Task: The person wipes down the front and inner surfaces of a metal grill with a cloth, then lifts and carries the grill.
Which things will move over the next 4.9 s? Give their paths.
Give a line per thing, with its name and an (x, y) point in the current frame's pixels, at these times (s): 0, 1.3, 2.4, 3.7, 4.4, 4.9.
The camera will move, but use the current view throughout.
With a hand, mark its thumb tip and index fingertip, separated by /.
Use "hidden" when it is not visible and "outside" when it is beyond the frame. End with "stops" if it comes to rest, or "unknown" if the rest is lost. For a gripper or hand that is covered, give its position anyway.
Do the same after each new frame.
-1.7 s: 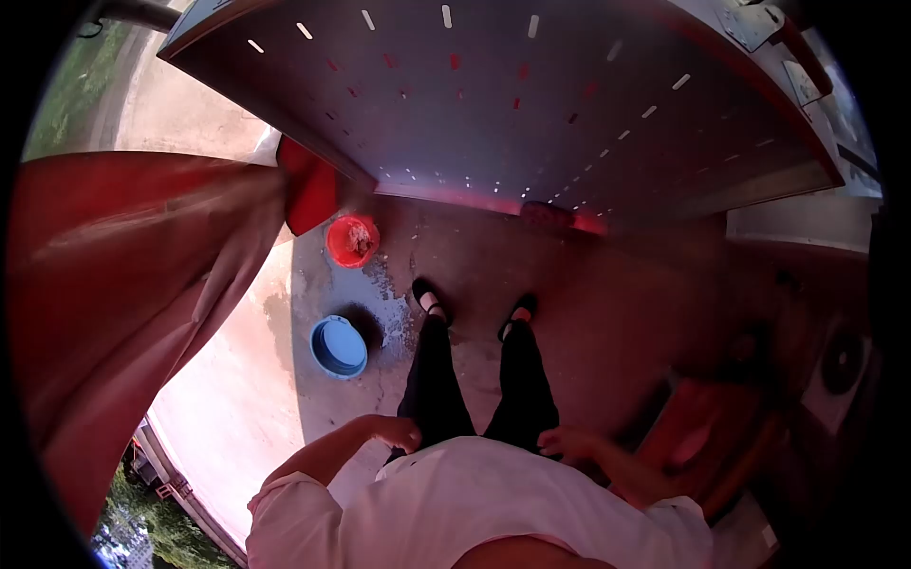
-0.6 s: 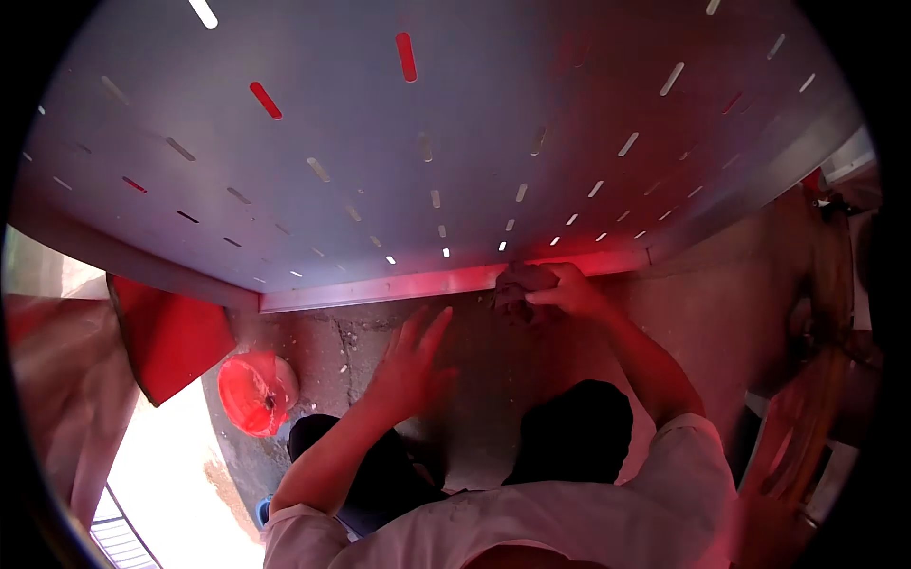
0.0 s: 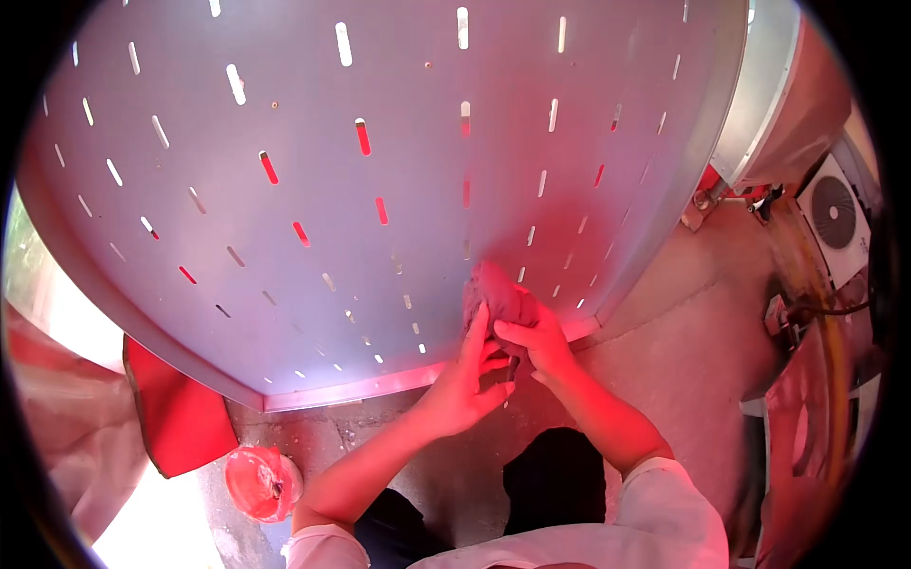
purple cleaning cloth: (497, 304) (567, 192) (602, 163) (364, 266) (243, 303) (58, 214)
left hand: (510, 383)/(487, 306) (464, 320)/(483, 294) (530, 133)/(564, 105) (464, 440)/(475, 426) (436, 437)/(449, 416) (454, 429)/(465, 418)
right hand: (500, 325)/(499, 281) (575, 215)/(584, 190) (598, 185)/(622, 164) (377, 289)/(356, 284) (249, 309)/(229, 311) (76, 228)/(55, 207)

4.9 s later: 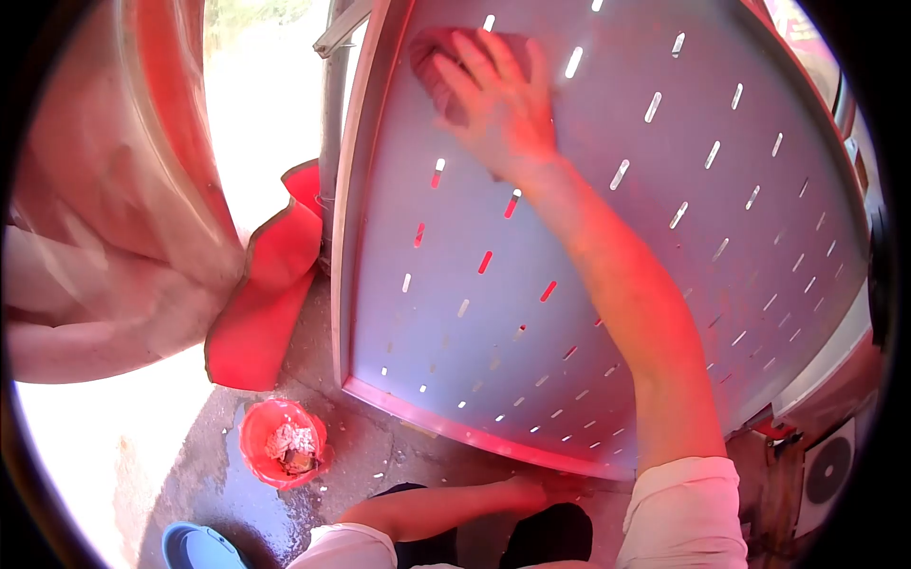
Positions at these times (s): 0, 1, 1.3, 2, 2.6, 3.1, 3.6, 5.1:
purple cleaning cloth: (463, 74) (535, 172) (598, 231) (691, 349) (649, 360) (601, 439) hidden (629, 487)
left hand: (547, 501)/(553, 496) (533, 482)/(537, 485) unknown
right hand: (459, 112)/(462, 64) (540, 197)/(525, 170) unknown

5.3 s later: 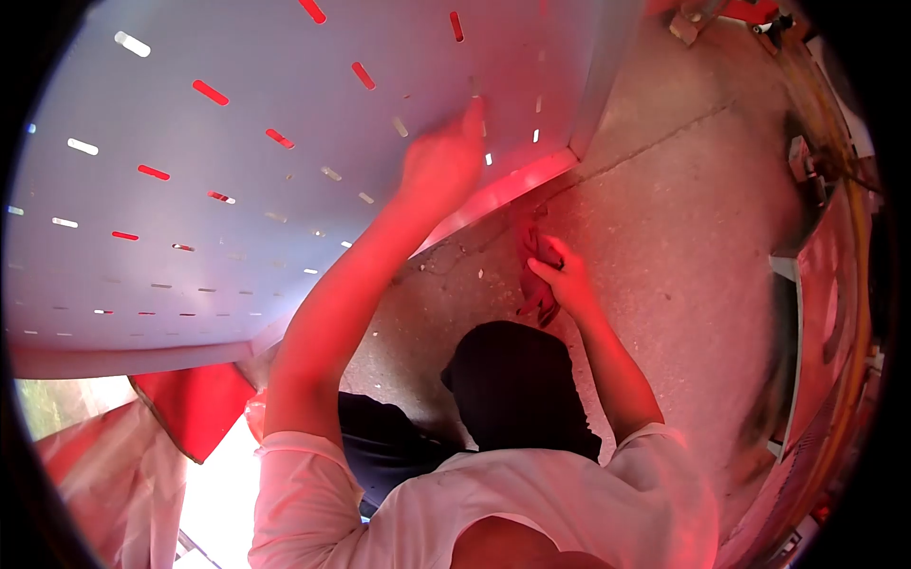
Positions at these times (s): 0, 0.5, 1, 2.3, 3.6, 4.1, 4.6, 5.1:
purple cleaning cloth: (538, 270) (556, 276) (465, 173) (422, 246) (525, 176) (521, 184) (480, 209) (521, 193)
left hand: (476, 148)/(474, 102) (478, 141)/(474, 129) (432, 331)/(436, 329) (405, 369)/(409, 364) (398, 372)/(401, 370) (415, 364)/(420, 360) (419, 361)/(425, 358) (393, 362)/(395, 356)
right hand: (533, 261)/(539, 237) (554, 263)/(560, 243) (453, 187)/(472, 152) (426, 256)/(419, 246) (530, 174)/(535, 173) (520, 191)/(523, 189) (489, 206)/(483, 194) (521, 183)/(523, 175)

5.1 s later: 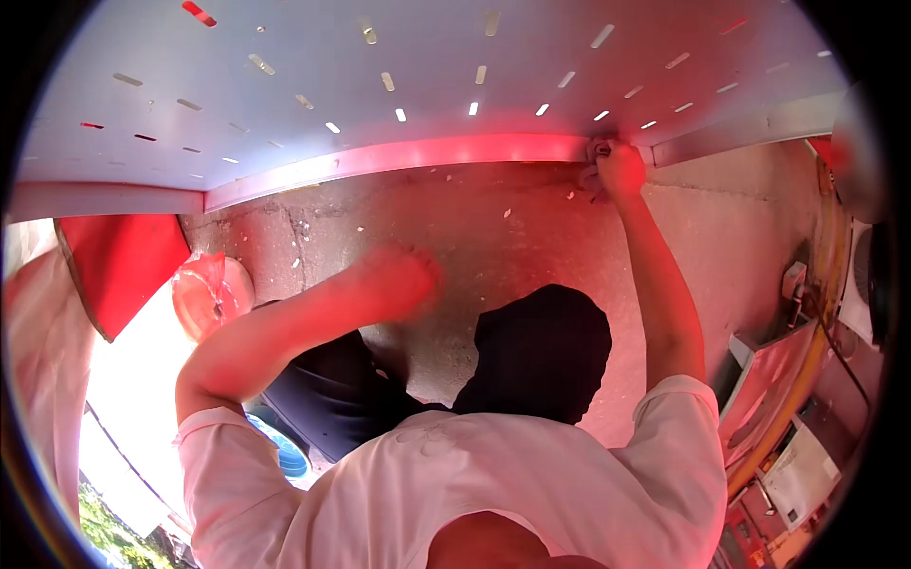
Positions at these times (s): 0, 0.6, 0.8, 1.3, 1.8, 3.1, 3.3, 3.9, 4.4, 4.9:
purple cleaning cloth: (596, 162) (291, 188) (397, 158) (273, 187) (435, 162) (406, 161) (537, 152) (463, 167) (623, 158) (602, 153)
left hand: (407, 284)/(413, 277) (330, 313)/(334, 306) (322, 323)/(326, 316) (326, 312)/(330, 303) (334, 328)/(338, 320) (360, 308)/(367, 288) (369, 302)/(376, 281) (385, 295)/(394, 272) (383, 280)/(393, 254) (450, 213)/(467, 201)
right hand: (603, 154)/(607, 148) (299, 181)/(291, 173) (413, 157)/(397, 141) (285, 194)/(276, 186) (446, 156)/(440, 141) (433, 174)/(420, 165) (555, 170)/(547, 150) (482, 168)/(473, 159) (627, 159)/(629, 152) (604, 160)/(600, 153)

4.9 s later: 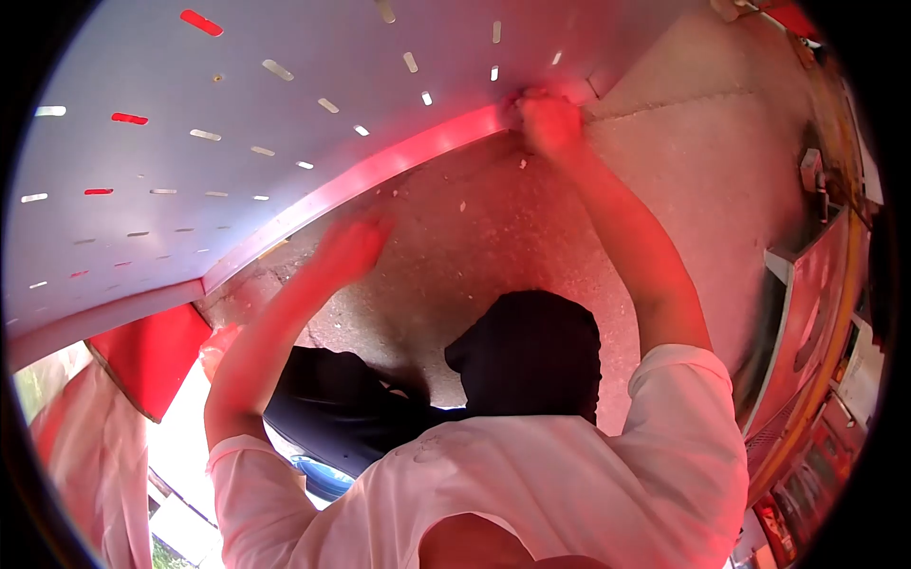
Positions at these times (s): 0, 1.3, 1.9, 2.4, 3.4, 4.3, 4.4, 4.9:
purple cleaning cloth: (524, 110) (560, 98) (559, 99) (420, 161) (291, 233) (302, 228) (322, 213) (319, 211)
left hand: (378, 235)/(391, 217) (466, 123)/(478, 107) (454, 131)/(464, 126) (418, 261)/(425, 262) (309, 326)/(316, 309) (266, 288)/(265, 267) (268, 262)/(263, 234) (279, 237)/(274, 213)
right hand: (527, 115)/(523, 110) (562, 96)/(568, 97) (564, 96)/(566, 94) (431, 164)/(425, 161) (293, 237)/(292, 225) (311, 225)/(296, 215) (334, 215)/(315, 200) (334, 218)/(314, 199)

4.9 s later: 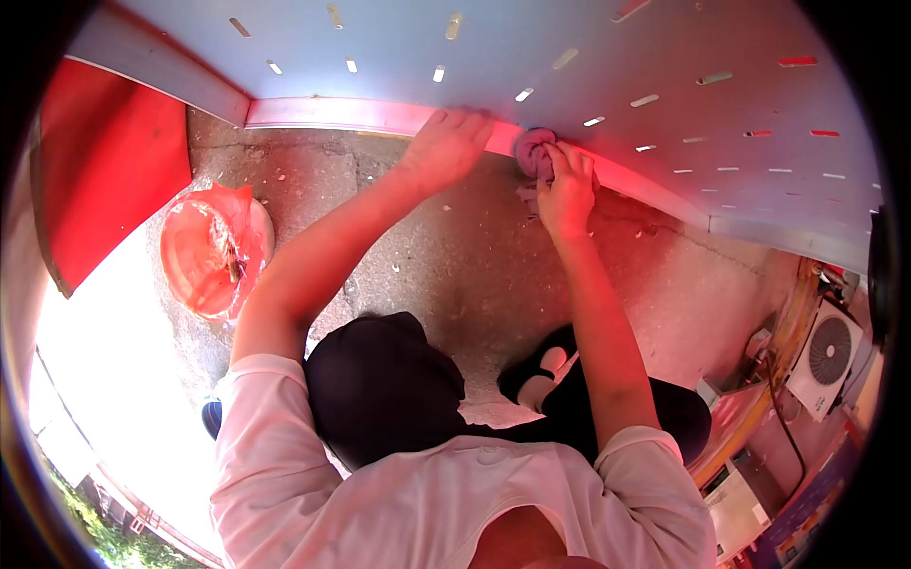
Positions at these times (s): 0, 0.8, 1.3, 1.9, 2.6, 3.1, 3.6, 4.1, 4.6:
purple cleaning cloth: (535, 158) (385, 158) (335, 127) (265, 152) (255, 126) (264, 116) (542, 156) (569, 165) (569, 166)
left hand: (471, 142)/(495, 115) (455, 284)/(457, 278) (444, 263)/(451, 263) (420, 267)/(425, 261) (415, 267)/(420, 266) (420, 247)/(428, 240) (380, 165)/(389, 151) (372, 137)/(392, 121) (435, 148)/(467, 132)
right hand: (544, 177)/(548, 146) (402, 158)/(389, 132) (350, 129)/(346, 112) (271, 147)/(262, 129) (262, 124)/(256, 104) (267, 129)/(263, 122) (566, 173)/(549, 146) (587, 177)/(577, 156) (586, 176)/(576, 154)

